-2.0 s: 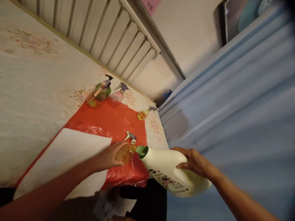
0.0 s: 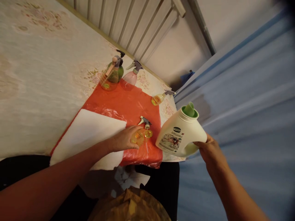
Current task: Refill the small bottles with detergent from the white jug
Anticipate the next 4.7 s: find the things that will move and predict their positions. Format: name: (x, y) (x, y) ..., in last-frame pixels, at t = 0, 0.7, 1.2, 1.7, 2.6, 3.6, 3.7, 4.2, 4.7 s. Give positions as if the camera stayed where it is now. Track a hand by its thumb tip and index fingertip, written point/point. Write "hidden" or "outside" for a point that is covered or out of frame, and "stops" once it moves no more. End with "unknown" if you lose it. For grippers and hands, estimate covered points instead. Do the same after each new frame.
white detergent jug with green spout: (180, 134) (183, 138) (180, 136) (178, 133) (177, 124) (128, 84) (125, 84) (125, 87) (126, 88)
right hand: (193, 140)/(193, 133) (195, 144)/(197, 137) (192, 143)/(194, 135) (190, 141)/(193, 132) (187, 133)/(190, 126) (143, 98)/(145, 93) (141, 98)/(142, 92) (145, 107)/(148, 99) (145, 124)/(147, 127)

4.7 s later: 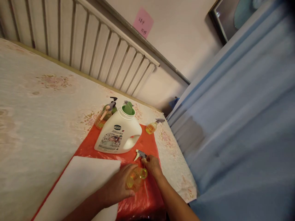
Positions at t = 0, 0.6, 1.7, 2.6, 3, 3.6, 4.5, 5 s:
grey and pale green spray trigger head with tube: (142, 155) (145, 157) hidden (153, 175) (149, 173) (148, 173) (154, 169) (153, 170)
left hand: (130, 195)/(139, 166) (128, 194)/(138, 166) (130, 194)/(138, 167) (134, 194)/(140, 167) (138, 193)/(143, 169) (140, 192)/(146, 168) (139, 195)/(142, 172) (137, 194)/(143, 169)

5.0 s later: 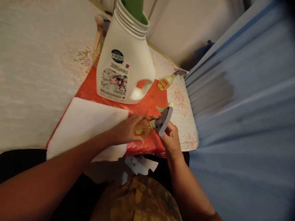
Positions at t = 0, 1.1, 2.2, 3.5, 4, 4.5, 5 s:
small yellow spray bottle: (143, 128) (144, 127) (144, 128) (144, 128) (165, 108) (164, 93) (164, 92)
grey and pale green spray trigger head with tube: (164, 120) (163, 122) (163, 122) (169, 119) (191, 99) (183, 82) (183, 80)
left hand: (143, 139)/(150, 119) (142, 140)/(148, 121) (143, 139)/(149, 119) (142, 143)/(147, 114) (135, 130)/(143, 120) (133, 124)/(137, 126) (129, 125)/(134, 126)
right hand: (155, 128)/(153, 121) (151, 127)/(154, 122) (150, 128)/(153, 121) (153, 125)/(154, 120) (178, 101)/(179, 98) (173, 84)/(172, 86) (173, 103)/(174, 99)

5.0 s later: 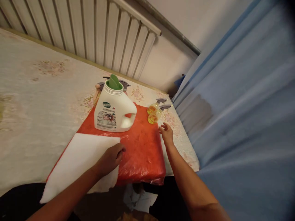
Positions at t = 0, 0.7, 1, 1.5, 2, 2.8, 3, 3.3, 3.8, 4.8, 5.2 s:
folded white cloth: (84, 163) (84, 163) (84, 163) (85, 159) (87, 153) (63, 155) (81, 158) (111, 155) (138, 158) (141, 164) (139, 161)
left hand: (121, 152)/(125, 152) (96, 182)/(111, 166) (91, 184)/(111, 166) (99, 174)/(103, 160) (95, 160)/(92, 152) (66, 158)/(57, 155) (86, 157)/(75, 152) (118, 151)/(110, 141) (151, 164)/(152, 157) (148, 175)/(152, 159) (141, 173)/(150, 158)
right hand: (160, 126)/(162, 122) (169, 155)/(168, 152) (170, 155)/(169, 152) stops

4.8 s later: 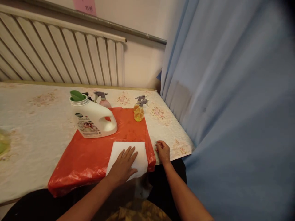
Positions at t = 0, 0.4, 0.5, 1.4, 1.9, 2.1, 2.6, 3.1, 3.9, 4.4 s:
left hand: (135, 168)/(137, 152) (132, 168)/(137, 153) (130, 166)/(137, 152) (134, 162)/(133, 150) (127, 156)/(127, 146) stops
right hand: (158, 144)/(157, 142) (158, 144)/(157, 142) (158, 144)/(157, 142) (158, 144)/(156, 142) (157, 144)/(157, 142) (157, 144)/(156, 143) (157, 145)/(157, 143) (155, 165)/(157, 164) (150, 165)/(150, 169) (152, 165)/(152, 172)

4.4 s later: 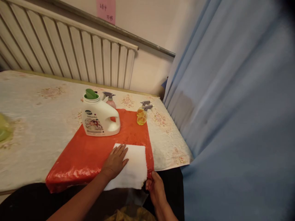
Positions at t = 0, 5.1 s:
right hand: (152, 170)/(150, 177) (153, 170)/(153, 170)

